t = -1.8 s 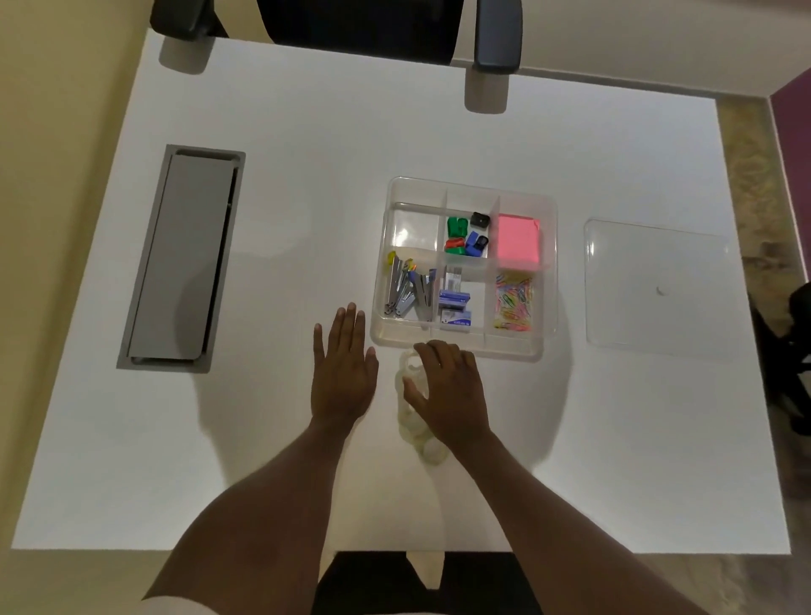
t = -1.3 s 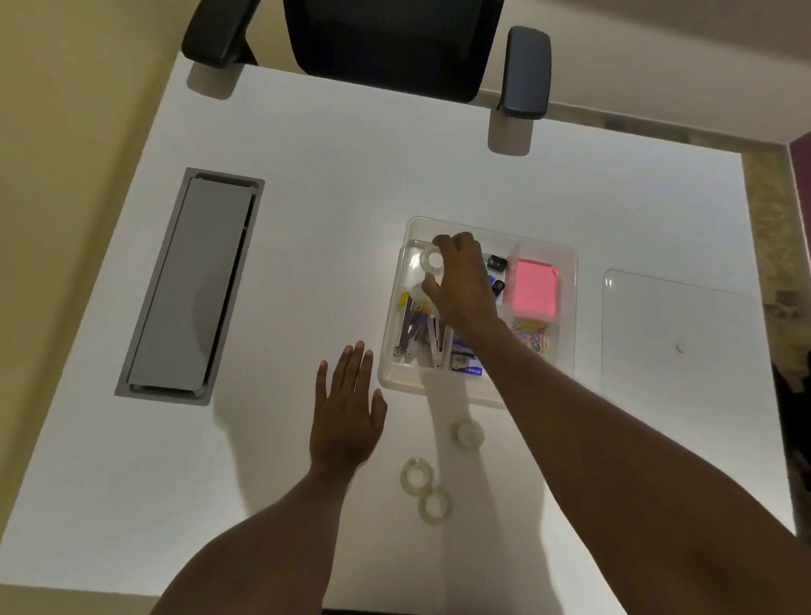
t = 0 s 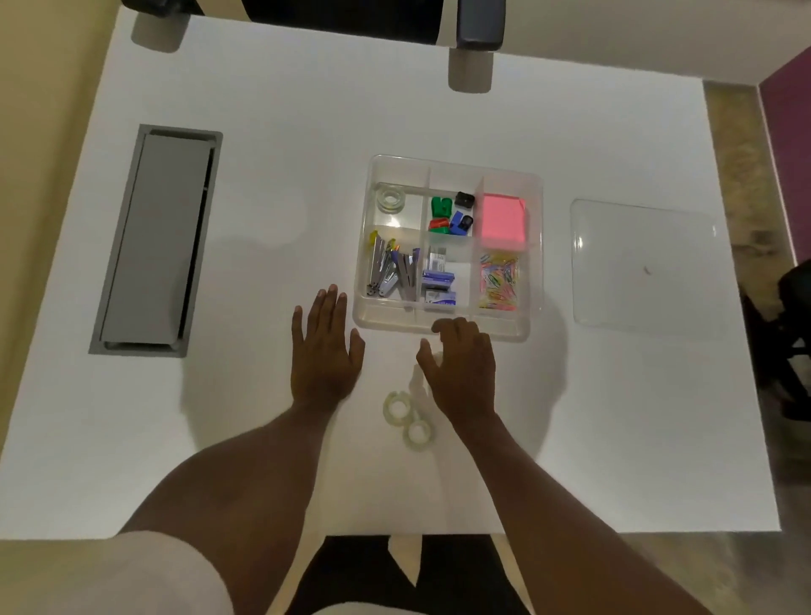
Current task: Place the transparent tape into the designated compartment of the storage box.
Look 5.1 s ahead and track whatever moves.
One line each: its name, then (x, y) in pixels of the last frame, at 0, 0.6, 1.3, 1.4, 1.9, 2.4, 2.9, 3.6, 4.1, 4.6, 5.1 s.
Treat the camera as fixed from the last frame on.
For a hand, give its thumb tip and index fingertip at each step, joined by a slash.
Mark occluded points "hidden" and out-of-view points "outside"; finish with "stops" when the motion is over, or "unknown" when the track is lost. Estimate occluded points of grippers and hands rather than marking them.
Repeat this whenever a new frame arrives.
transparent tape roll: hidden (440, 371) (412, 199) (411, 192) (402, 204) stops
transparent tape roll: (399, 408) (399, 408) (399, 408) (399, 408) (399, 408) (399, 408) (397, 406) (396, 302) (392, 200) (385, 212) (387, 209)
right hand: (427, 346)/(438, 334) (427, 372)/(444, 360) (407, 217)/(409, 187) (406, 210)/(406, 179) (409, 212)/(404, 190) (395, 266)/(396, 261) (384, 415)/(404, 383) (381, 312)/(399, 279) (389, 210)/(397, 182) (388, 209)/(392, 191) (384, 339)/(386, 329)

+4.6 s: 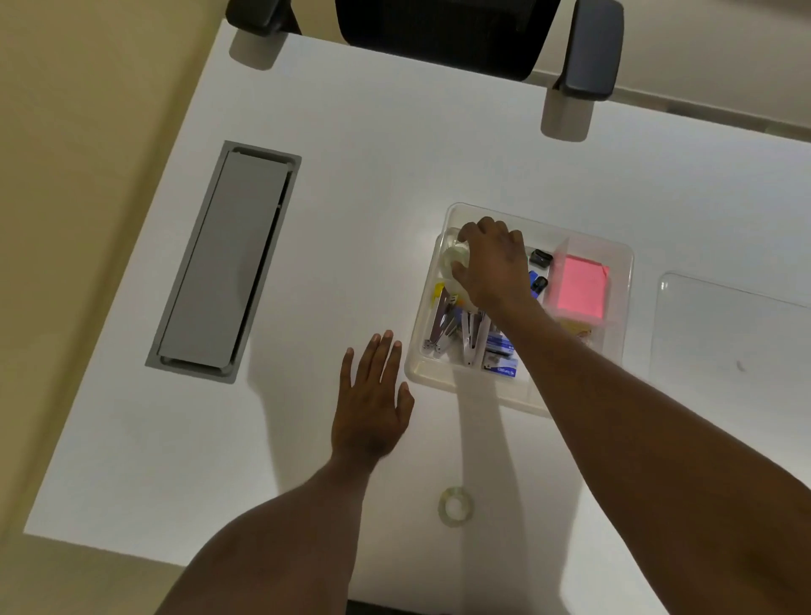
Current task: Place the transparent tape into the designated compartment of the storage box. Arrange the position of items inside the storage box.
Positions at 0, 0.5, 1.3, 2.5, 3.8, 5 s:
transparent tape roll: (456, 506) (456, 506) (462, 448) (480, 257) (491, 256) (467, 255)
left hand: (403, 382)/(394, 342) (404, 383)/(394, 344) (403, 384)/(392, 343) (402, 382)/(394, 342) (404, 311)/(401, 285) (449, 248)/(453, 227)
right hand: (460, 263)/(467, 244) (437, 408)/(441, 398) (447, 467)/(462, 427) (477, 275)/(490, 242) (510, 278)/(512, 253) (481, 273)/(489, 243)

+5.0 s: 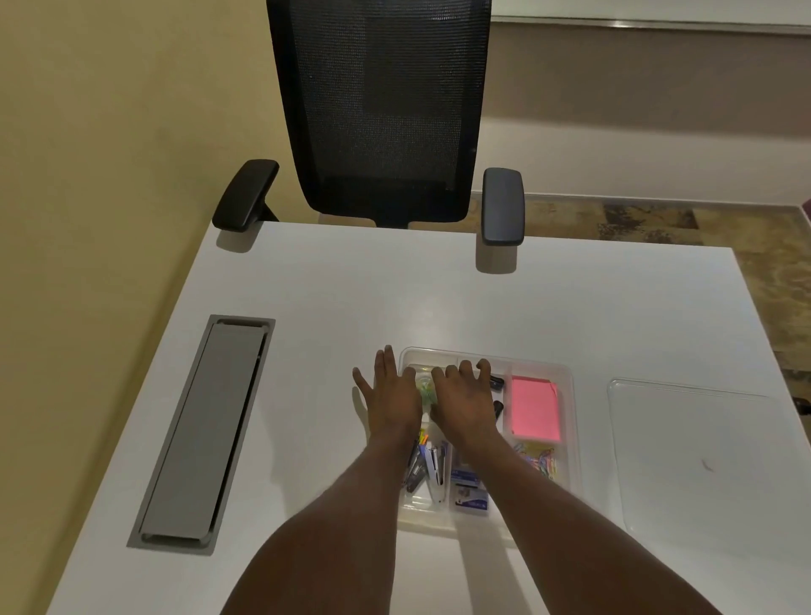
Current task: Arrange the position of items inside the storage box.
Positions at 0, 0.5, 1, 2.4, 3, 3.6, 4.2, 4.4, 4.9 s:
left hand: (407, 389)/(409, 366) (414, 383)/(411, 374) (422, 386)/(420, 378) (432, 406)/(412, 404) (441, 385)/(415, 383) (419, 375)/(410, 378) (414, 399)/(411, 396) (425, 392)/(423, 375) (422, 401)/(416, 384)
right hand: (439, 408)/(442, 379) (451, 401)/(445, 382) (455, 397)/(447, 370) (443, 418)/(433, 394) (445, 423)/(444, 410) (450, 431)/(449, 411) (444, 439)/(443, 411) (443, 439)/(441, 406) (447, 454)/(448, 416)

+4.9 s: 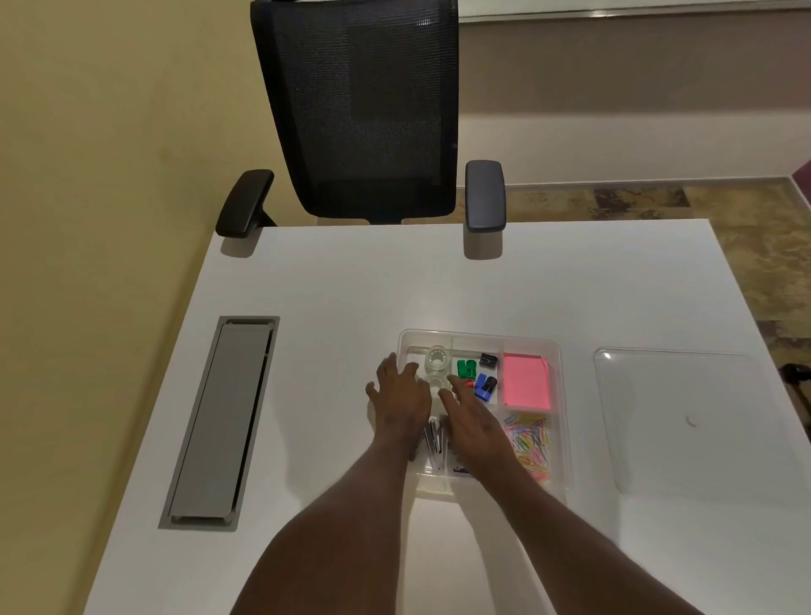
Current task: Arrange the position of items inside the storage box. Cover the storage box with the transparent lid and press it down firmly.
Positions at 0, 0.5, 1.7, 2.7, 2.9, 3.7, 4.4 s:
transparent plastic lid: (692, 420) (692, 420) (692, 420) (691, 421) (684, 421) (671, 389) (518, 360)
left hand: (418, 379)/(413, 365) (420, 403)/(402, 387) (592, 497)/(577, 474) (628, 427)/(601, 416) (621, 418)/(596, 410) (566, 380)/(578, 372) (391, 361)/(397, 350)
right hand: (444, 425)/(443, 390) (438, 449)/(439, 407) (693, 497)/(682, 474) (764, 437)/(788, 422) (763, 431)/(785, 417) (789, 408)/(784, 406) (667, 379)/(658, 372)

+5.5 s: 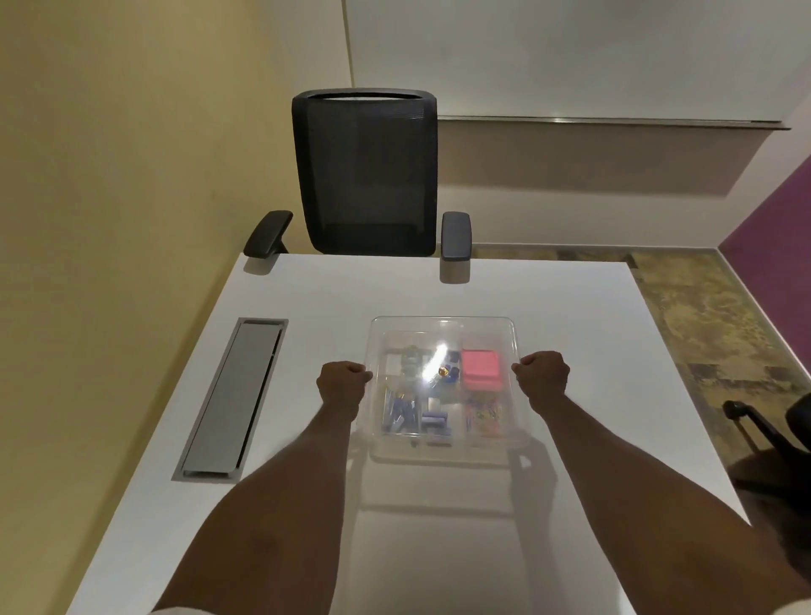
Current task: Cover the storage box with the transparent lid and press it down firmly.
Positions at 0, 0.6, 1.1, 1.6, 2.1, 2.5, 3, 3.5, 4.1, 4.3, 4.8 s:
left hand: (372, 378)/(365, 374) (377, 393)/(374, 392) (379, 381)/(374, 381) (387, 374)/(373, 364) (466, 384)/(449, 332) (464, 389)/(450, 333) (462, 391)/(449, 334) (461, 393)/(449, 335) (459, 385)/(446, 346) (422, 404)/(410, 374) (409, 410)/(399, 384)
right hand: (516, 371)/(521, 369) (511, 382)/(513, 382) (509, 375)/(512, 375) (507, 371)/(514, 370) (476, 361)/(497, 326) (476, 365)/(495, 329) (483, 366)/(498, 345) (491, 414)/(502, 392) (454, 412)/(473, 389) stops

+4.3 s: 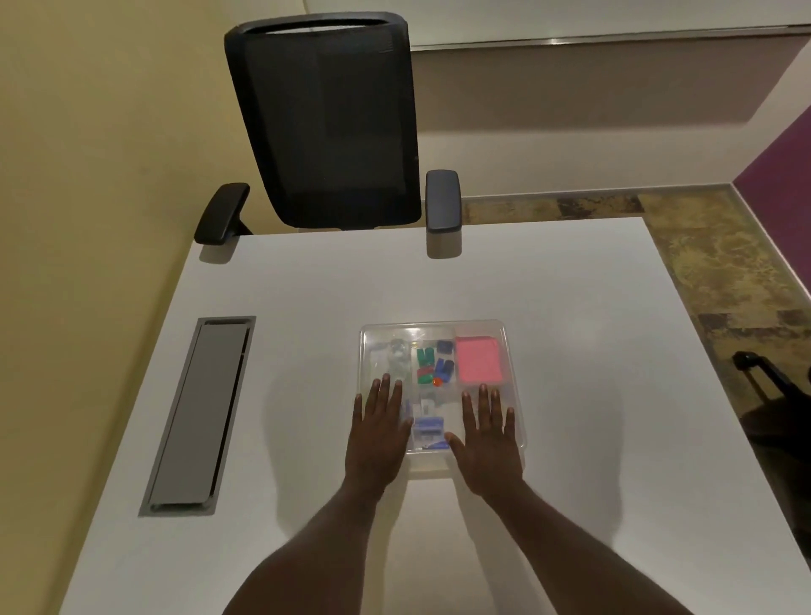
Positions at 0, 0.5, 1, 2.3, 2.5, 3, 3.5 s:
transparent plastic lid: (437, 382) (437, 383) (436, 381) (436, 388) (438, 388) (432, 358) (430, 345)
left hand: (412, 416)/(397, 379) (398, 426)/(385, 391) (385, 350)/(365, 321) (431, 459)/(419, 407) (422, 458)/(420, 411) (411, 419)/(414, 378) (405, 403)/(411, 364)
right hand: (451, 431)/(472, 391) (448, 431)/(471, 392) (450, 428)/(472, 391) (439, 460)/(445, 416) (453, 455)/(446, 419) (450, 423)/(443, 391) (449, 436)/(445, 398)

